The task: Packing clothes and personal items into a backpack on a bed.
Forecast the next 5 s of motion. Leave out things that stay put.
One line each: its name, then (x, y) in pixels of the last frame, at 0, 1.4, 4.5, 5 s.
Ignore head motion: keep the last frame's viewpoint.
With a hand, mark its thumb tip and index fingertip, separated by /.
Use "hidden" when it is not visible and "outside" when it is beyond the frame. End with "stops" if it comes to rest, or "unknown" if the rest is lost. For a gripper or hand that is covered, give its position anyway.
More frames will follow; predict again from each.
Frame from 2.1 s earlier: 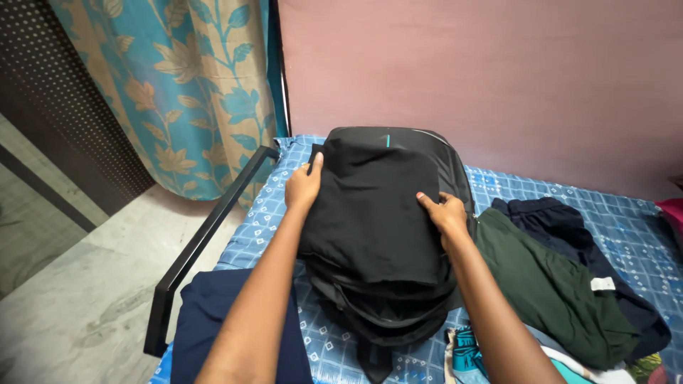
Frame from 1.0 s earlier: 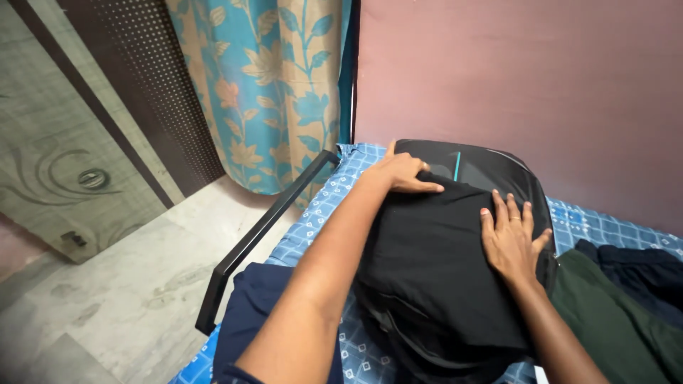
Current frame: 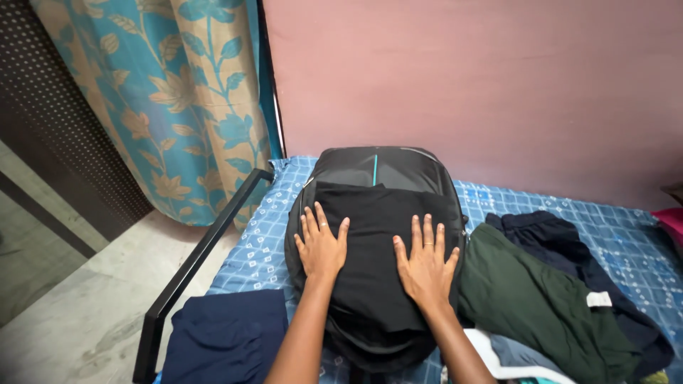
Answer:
folded black garment: (376, 251) (395, 264) hidden hidden
black backpack with teal stripe: (376, 251) (376, 251) (377, 245) (385, 233)
left hand: (347, 220)/(314, 202) (336, 261)/(341, 271) (375, 231)/(375, 231) (359, 195)/(384, 171)
right hand: (396, 241)/(418, 217) (476, 287)/(464, 284) unknown

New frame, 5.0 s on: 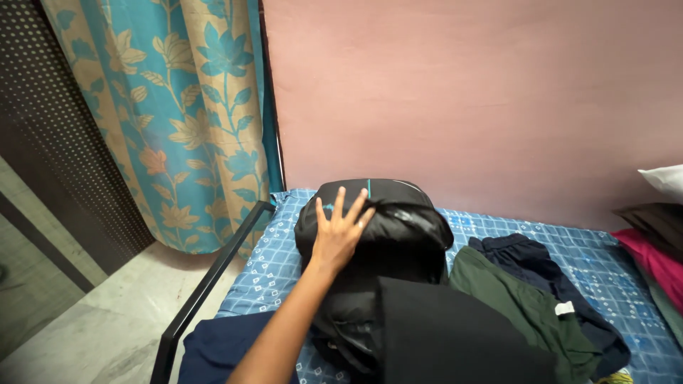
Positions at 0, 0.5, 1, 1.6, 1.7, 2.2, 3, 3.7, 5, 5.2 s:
folded black garment: hidden hidden (406, 325) (383, 316) (382, 312) (375, 303) (369, 331) (379, 315) (425, 324) (424, 316)
left hand: (350, 228)/(371, 207) (349, 193)/(370, 172) (357, 189)/(372, 168) (361, 199)/(380, 180) (360, 200)/(381, 181) (363, 214)/(380, 192) (322, 315)/(315, 312) (326, 284)/(322, 283) (364, 339)/(369, 329) (392, 306)/(404, 275)

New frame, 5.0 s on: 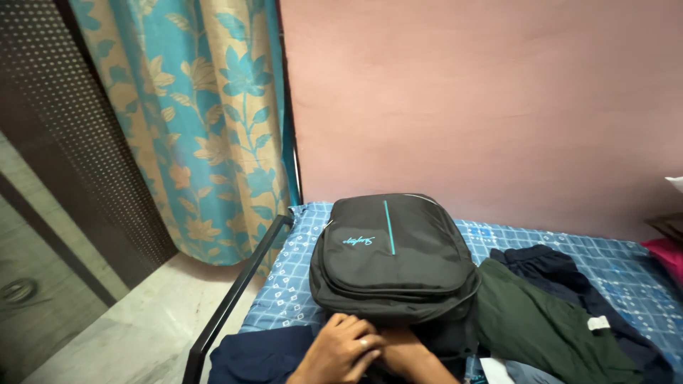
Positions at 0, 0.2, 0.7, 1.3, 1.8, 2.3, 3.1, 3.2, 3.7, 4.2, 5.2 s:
folded black garment: (438, 339) (437, 329) (420, 325) (408, 324) (415, 326) (397, 360) (405, 373) (402, 376) (398, 380) (397, 379) hidden
black backpack with teal stripe: (395, 279) (395, 277) (389, 278) (390, 281) (391, 296) stops
left hand: (377, 353)/(382, 343) (404, 319)/(415, 287) (427, 346)/(411, 281) (436, 344)/(410, 276) (427, 347)/(413, 287) (389, 340)/(367, 309) (398, 325)/(377, 296) (397, 325)/(375, 296) (388, 329)/(367, 302) (382, 330)/(370, 309) outside/(516, 374)
right hand: (367, 346)/(360, 325) (382, 360)/(373, 335) (472, 340)/(461, 321) (471, 370)/(476, 344) (441, 343)/(438, 332) (401, 349)/(413, 308) (410, 344)/(415, 317) (407, 346)/(415, 312) (405, 344)/(420, 312) (407, 344)/(414, 319) outside/(518, 357)

